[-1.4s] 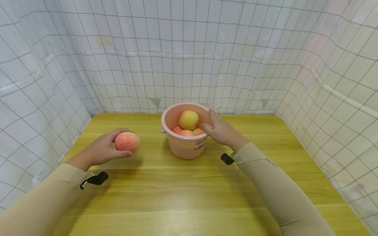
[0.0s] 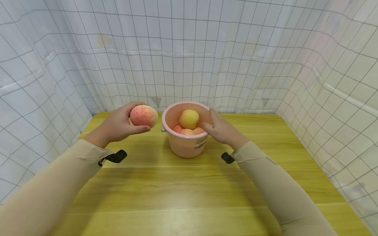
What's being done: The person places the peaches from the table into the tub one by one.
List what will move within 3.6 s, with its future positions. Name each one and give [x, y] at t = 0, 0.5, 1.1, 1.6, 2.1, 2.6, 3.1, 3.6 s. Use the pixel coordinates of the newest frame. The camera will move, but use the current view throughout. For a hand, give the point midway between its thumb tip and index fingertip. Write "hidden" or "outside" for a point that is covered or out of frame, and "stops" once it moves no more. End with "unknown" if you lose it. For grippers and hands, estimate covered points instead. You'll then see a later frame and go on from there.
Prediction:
red and yellow speckled peach: [144, 117] [156, 111] [170, 110] [176, 110] [179, 111] [180, 112] [181, 113] [177, 121]
left hand: [144, 119] [156, 113] [170, 113] [175, 112] [178, 113] stops

